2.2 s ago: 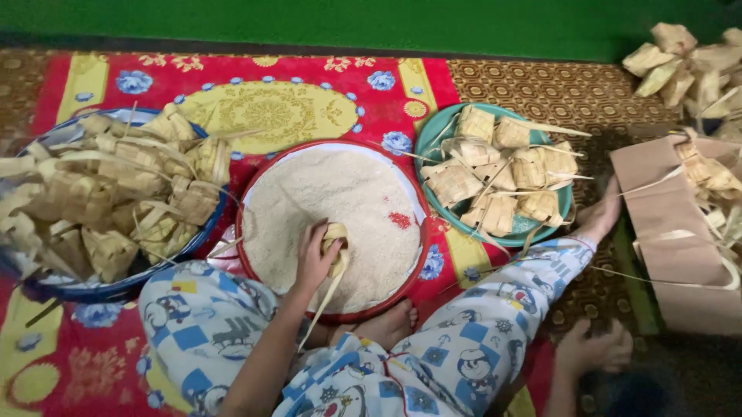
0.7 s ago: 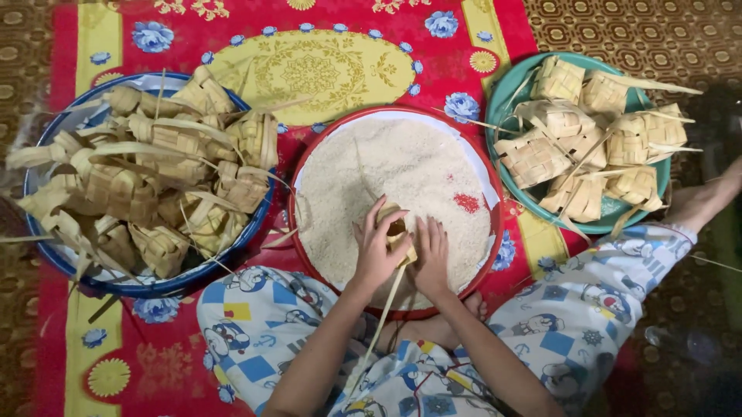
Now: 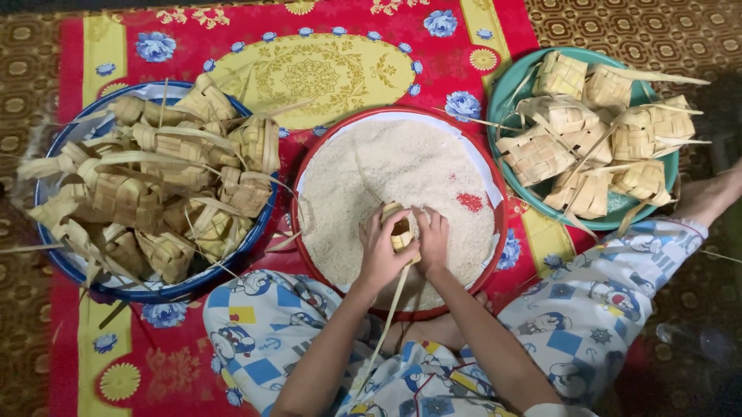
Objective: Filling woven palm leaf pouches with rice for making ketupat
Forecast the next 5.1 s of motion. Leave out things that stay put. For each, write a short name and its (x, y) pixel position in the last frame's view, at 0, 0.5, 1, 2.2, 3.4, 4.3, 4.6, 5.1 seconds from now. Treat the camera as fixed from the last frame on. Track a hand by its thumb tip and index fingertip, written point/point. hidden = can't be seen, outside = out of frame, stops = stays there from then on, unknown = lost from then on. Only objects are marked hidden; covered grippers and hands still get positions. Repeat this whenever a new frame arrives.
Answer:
right hand: (419, 238)/(411, 209) (449, 194)/(431, 197) (448, 187)/(434, 198) (408, 217)/(423, 195) (407, 218)/(423, 196) (408, 218)/(422, 196) (415, 215)/(419, 206) (448, 180)/(441, 194)

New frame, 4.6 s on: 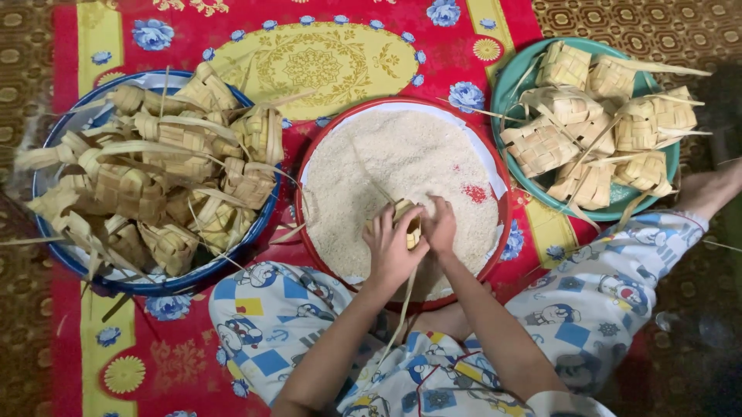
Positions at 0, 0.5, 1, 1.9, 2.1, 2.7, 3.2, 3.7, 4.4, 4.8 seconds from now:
right hand: (419, 207)/(423, 198) (453, 171)/(447, 185) (431, 195)/(428, 189) (463, 180)/(447, 189) (452, 189)/(444, 187) (459, 179)/(457, 194) (448, 196)/(437, 194) (462, 186)/(460, 200) (450, 196)/(437, 194) (460, 187)/(457, 199)

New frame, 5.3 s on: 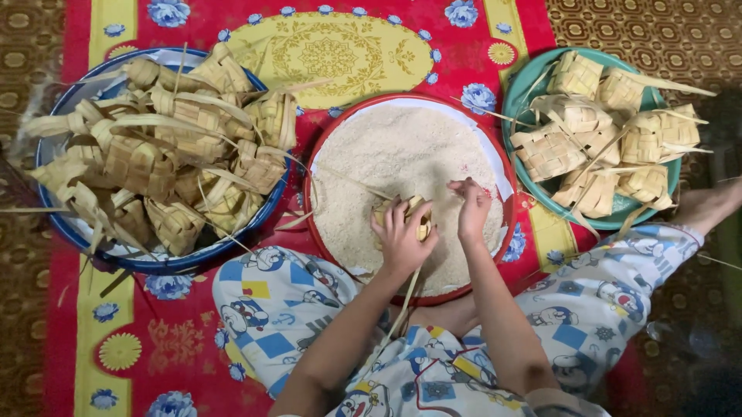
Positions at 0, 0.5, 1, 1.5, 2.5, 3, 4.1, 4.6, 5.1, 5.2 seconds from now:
right hand: (469, 177)/(451, 184) (461, 196)/(455, 201) (470, 173)/(456, 190) (460, 198)/(449, 206) (459, 196)/(450, 196) (471, 173)/(468, 188) (475, 179)/(470, 191) (465, 199)/(458, 194) (478, 193)/(470, 201) (478, 187)/(464, 197)

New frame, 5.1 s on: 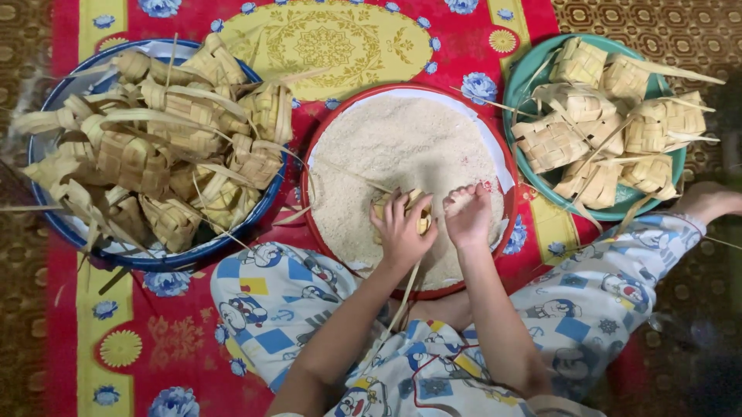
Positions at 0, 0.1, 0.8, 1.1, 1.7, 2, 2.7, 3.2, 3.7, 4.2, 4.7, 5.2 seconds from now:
right hand: (478, 186)/(470, 194) (478, 180)/(464, 190) (457, 199)/(444, 202) (472, 186)/(466, 197) (463, 191)/(460, 189) (458, 193)/(449, 197) (453, 187)/(453, 182) (457, 191)/(448, 193) (452, 183)/(444, 182) (449, 197)/(444, 203) (461, 186)/(445, 190) (459, 200)/(451, 198)

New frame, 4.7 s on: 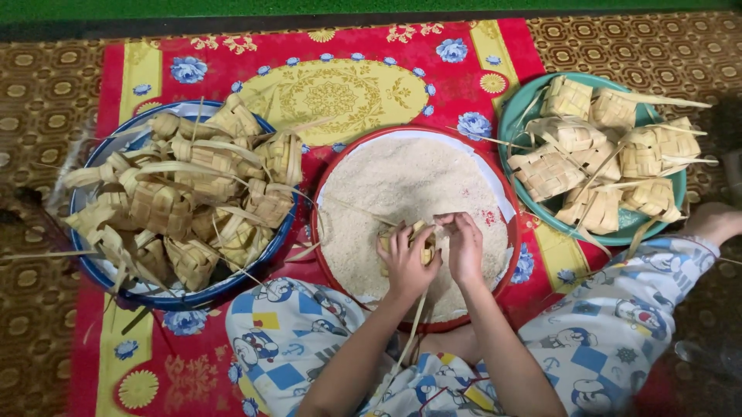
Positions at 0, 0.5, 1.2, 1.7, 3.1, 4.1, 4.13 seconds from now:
right hand: (460, 215)/(446, 220) (462, 230)/(454, 228) (468, 216)/(444, 219) (454, 239)/(449, 238) (468, 226)/(458, 227) stops

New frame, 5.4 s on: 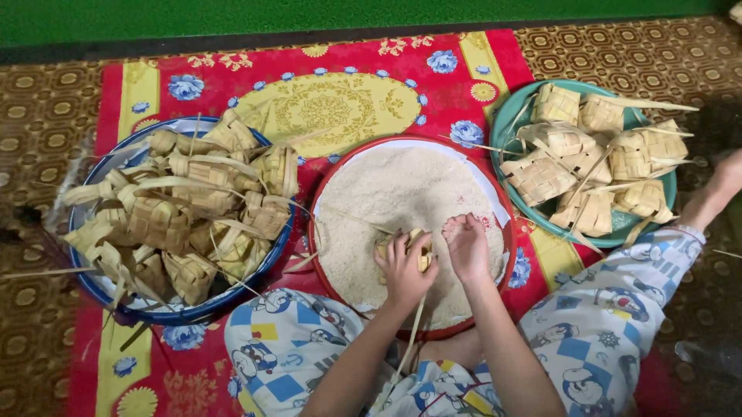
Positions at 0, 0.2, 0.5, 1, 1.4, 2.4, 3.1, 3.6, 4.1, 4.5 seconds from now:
right hand: (469, 217)/(457, 220) (456, 217)/(441, 223) (456, 236)/(453, 234) (467, 223)/(460, 227) (463, 224)/(458, 221) (456, 222)/(446, 223) (459, 220)/(446, 225) (456, 243)/(461, 235) (467, 225)/(458, 227) (459, 222)/(448, 227)

